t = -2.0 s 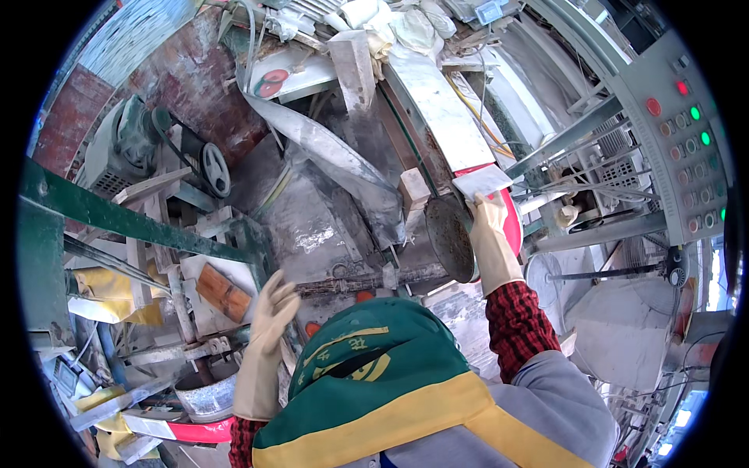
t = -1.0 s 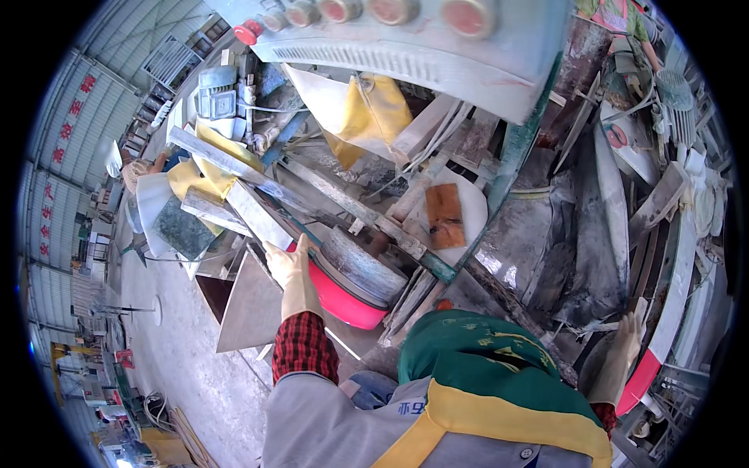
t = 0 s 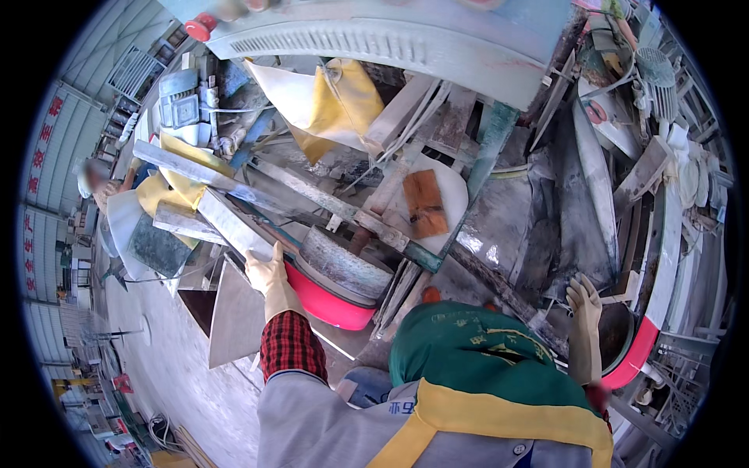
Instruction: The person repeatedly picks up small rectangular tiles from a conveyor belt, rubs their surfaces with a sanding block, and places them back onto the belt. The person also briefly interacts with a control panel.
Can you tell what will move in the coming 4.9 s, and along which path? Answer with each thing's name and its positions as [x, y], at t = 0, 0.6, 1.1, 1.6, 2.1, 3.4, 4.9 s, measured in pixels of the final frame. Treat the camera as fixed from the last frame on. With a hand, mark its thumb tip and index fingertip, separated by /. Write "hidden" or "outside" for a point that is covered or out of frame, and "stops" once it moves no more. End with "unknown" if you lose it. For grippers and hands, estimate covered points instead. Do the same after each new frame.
small white marble tile: [254, 246] [275, 275] [496, 249] [580, 288] [612, 292] [665, 331] [650, 317]
left hand: [281, 245]/[248, 250] [297, 283]/[262, 284] [491, 292]/[471, 237] [574, 289]/[582, 281] [604, 305]/[610, 285] [596, 288]/[597, 277] [498, 242]/[495, 239]
right hand: [582, 285]/[583, 275] [567, 280]/[566, 269] [496, 265]/[497, 232] [606, 256]/[597, 253] [600, 317]/[605, 287] [653, 333]/[654, 310] [639, 316]/[648, 322]

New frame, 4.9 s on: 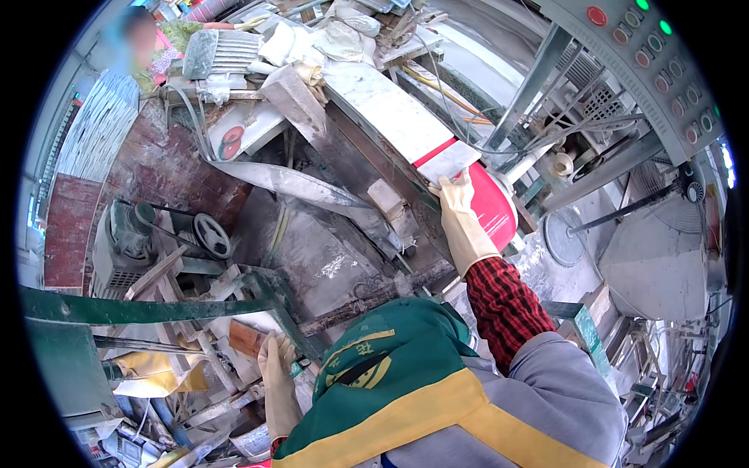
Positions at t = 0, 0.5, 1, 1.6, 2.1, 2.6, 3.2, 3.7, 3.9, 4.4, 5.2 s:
small white marble tile: hidden hidden hidden outside [254, 467] [251, 397] [309, 333] [313, 306] [333, 299] [446, 168] [451, 159]
left hand: [271, 338]/[274, 332] [279, 348]/[281, 341] [259, 397]/[260, 389] [241, 459]/outside [261, 456]/outside [281, 403]/[242, 402] [299, 360]/[303, 329] [308, 324]/[303, 293] [297, 280]/[282, 261] [335, 331]/[319, 305] [236, 411]/[228, 411]
right hand: [441, 178]/[459, 161] [434, 169]/[448, 161] [455, 160]/[452, 157] [376, 218]/[372, 206] [345, 259]/[340, 249] [281, 366]/[273, 351] [297, 282]/[304, 285] [336, 319]/[321, 302] [355, 318]/[341, 304] [442, 182]/[450, 170] [457, 168]/[462, 159]

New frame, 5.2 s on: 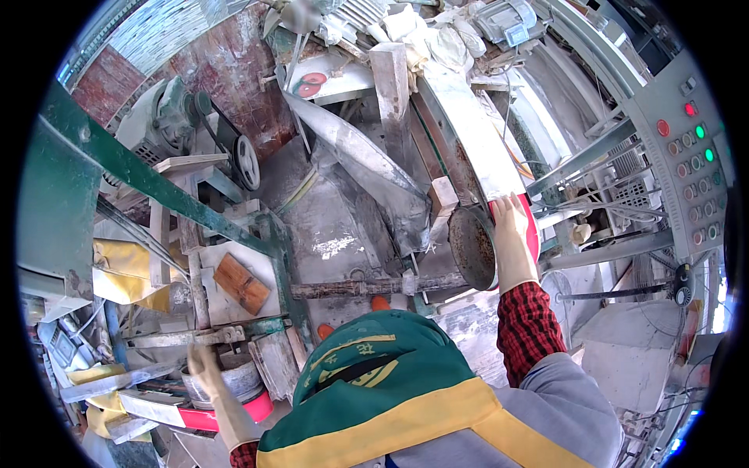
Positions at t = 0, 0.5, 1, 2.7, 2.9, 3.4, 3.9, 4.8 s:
small white marble tile: hidden hidden hidden [383, 244] [389, 249] [458, 200] [502, 193] [500, 187]
left hand: [200, 347]/[190, 344] [174, 380]/[160, 395] [178, 367]/[155, 377] [375, 260]/[379, 246] [372, 247]/[371, 226] [416, 288]/[410, 247] [320, 297]/[312, 281] [229, 322]/[232, 314]
right hand: [507, 196]/[510, 192] [389, 252]/[387, 239] [372, 262]/[372, 250] [400, 267]/[391, 232] [410, 273]/[396, 238] [459, 220]/[464, 203] [495, 202]/[509, 194] [496, 209]/[485, 196]

